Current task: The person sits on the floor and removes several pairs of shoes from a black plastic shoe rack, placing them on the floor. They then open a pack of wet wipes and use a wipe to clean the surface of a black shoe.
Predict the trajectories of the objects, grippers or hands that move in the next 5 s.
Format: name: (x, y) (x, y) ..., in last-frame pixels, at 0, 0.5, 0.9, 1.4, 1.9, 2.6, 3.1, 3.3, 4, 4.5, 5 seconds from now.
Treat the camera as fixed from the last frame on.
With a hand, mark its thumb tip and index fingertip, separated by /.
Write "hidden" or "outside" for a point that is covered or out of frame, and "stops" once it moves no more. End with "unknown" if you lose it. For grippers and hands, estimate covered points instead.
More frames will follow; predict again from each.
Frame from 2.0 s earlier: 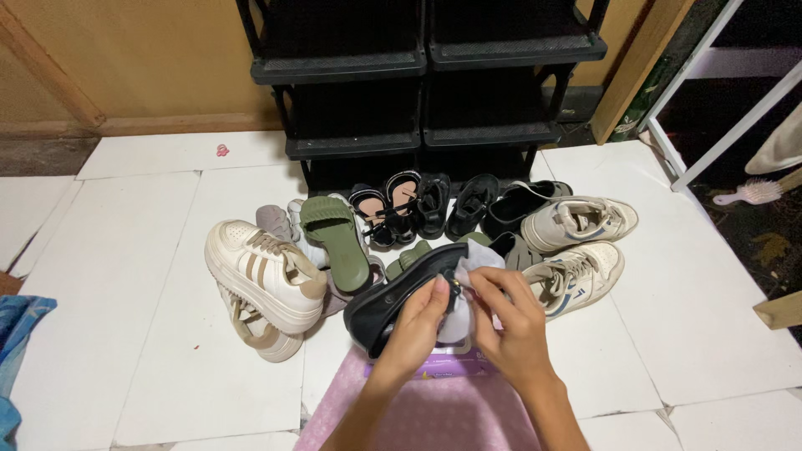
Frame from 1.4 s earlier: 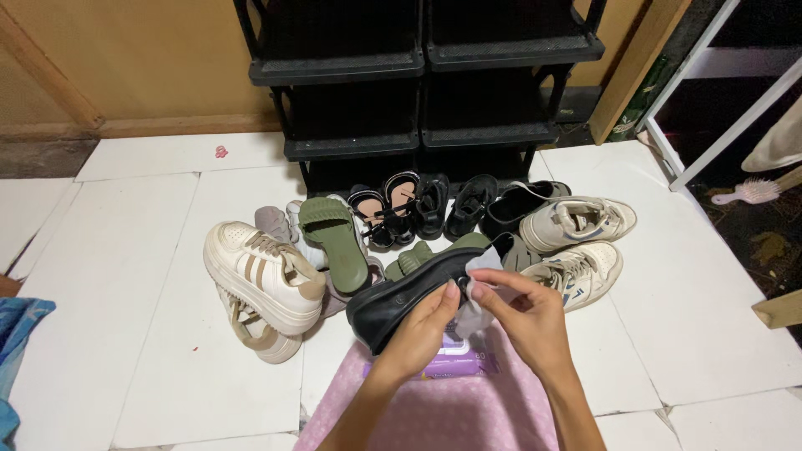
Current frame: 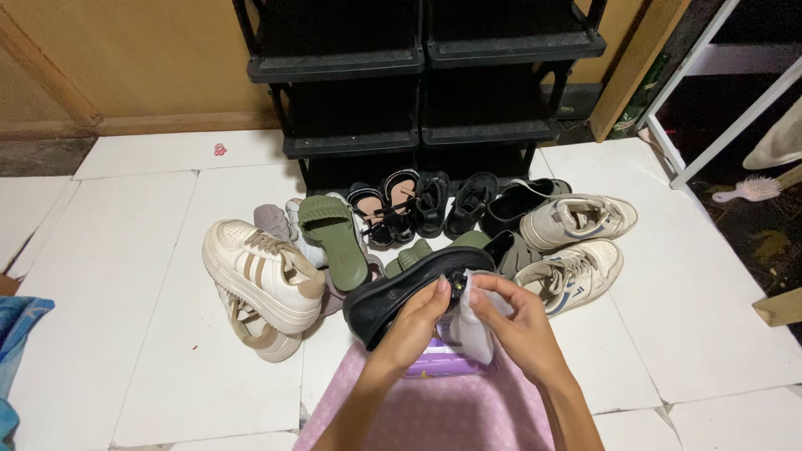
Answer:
white wet wipe: (470, 319) (460, 325) (453, 327) (462, 326) (461, 332) (470, 318) (465, 313) (460, 314) (459, 311) (456, 308) (461, 316)
left hand: (441, 282)/(472, 284) (444, 283)/(468, 291) (442, 281)/(466, 291) (437, 276)/(469, 278) (449, 283)/(477, 291) (459, 299)/(464, 282) (449, 293)/(463, 293) (445, 294)/(452, 290) (448, 292)/(456, 286) (444, 283)/(450, 275) (455, 290)/(452, 283)
right hand: (473, 298)/(466, 288) (463, 299)/(466, 292) (454, 291)/(465, 279) (484, 295)/(467, 286) (464, 301)/(468, 304) (498, 288)/(486, 280) (477, 289)/(475, 272) (465, 295)/(468, 278) (474, 286)/(470, 282) (472, 281)/(464, 279) (474, 284)/(471, 283)

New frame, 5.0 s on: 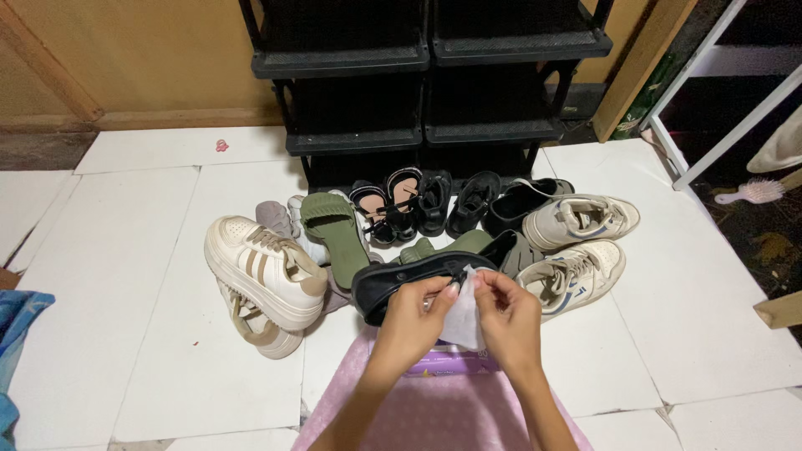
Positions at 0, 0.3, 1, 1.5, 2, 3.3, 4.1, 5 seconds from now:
black leather loafer: (422, 283) (425, 280) (423, 272) (423, 276) (437, 269) (416, 266) stops
white wet wipe: (462, 313) (467, 308) (462, 292) (466, 298) (484, 298) (458, 299) (475, 290) (449, 304)
left hand: (457, 287)/(453, 280) (460, 286)/(457, 280) (436, 276)/(441, 272) (458, 282)/(455, 269) (459, 275)/(453, 267) (446, 279)/(451, 271) (438, 267)/(440, 257) (435, 276)/(442, 265)
right hand: (475, 282)/(472, 280) (486, 277)/(482, 270) (473, 277)/(474, 270) (482, 269)/(478, 267) (529, 264)/(512, 257) (473, 267)/(475, 267) (513, 259)/(492, 268) (471, 278)/(469, 270)

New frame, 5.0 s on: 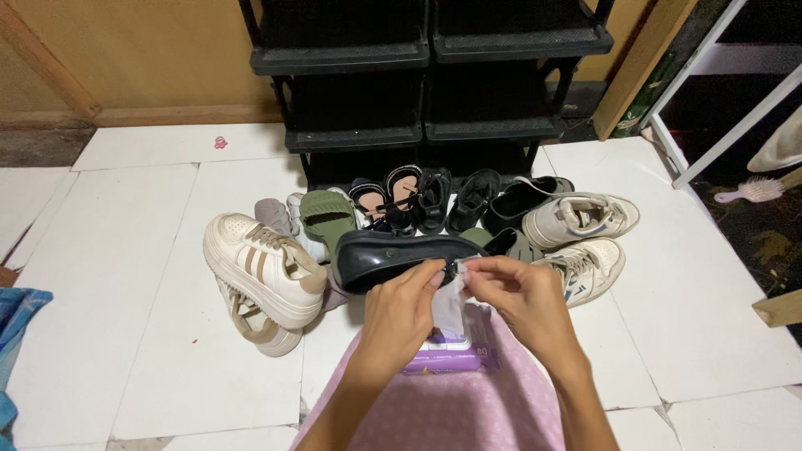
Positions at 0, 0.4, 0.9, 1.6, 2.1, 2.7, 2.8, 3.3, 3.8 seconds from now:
white wet wipe: (450, 303) (456, 311) (456, 313) (463, 310) (468, 309) (454, 308) (456, 312) (463, 290) (511, 312)
left hand: (436, 275)/(443, 264) (429, 282)/(443, 268) (429, 286)/(444, 273) (441, 279)/(446, 274) (448, 293)/(444, 275) (436, 288)/(443, 276) (442, 289)/(446, 281) (451, 284)/(456, 273) (433, 265)/(437, 255)
right hand: (472, 277)/(469, 269) (460, 289)/(465, 274) (467, 293)/(469, 282) (480, 297)/(478, 273) (498, 291)/(487, 275) (468, 285)/(470, 278) (472, 281)/(471, 278) (485, 263)/(482, 264) (563, 284)/(538, 280)

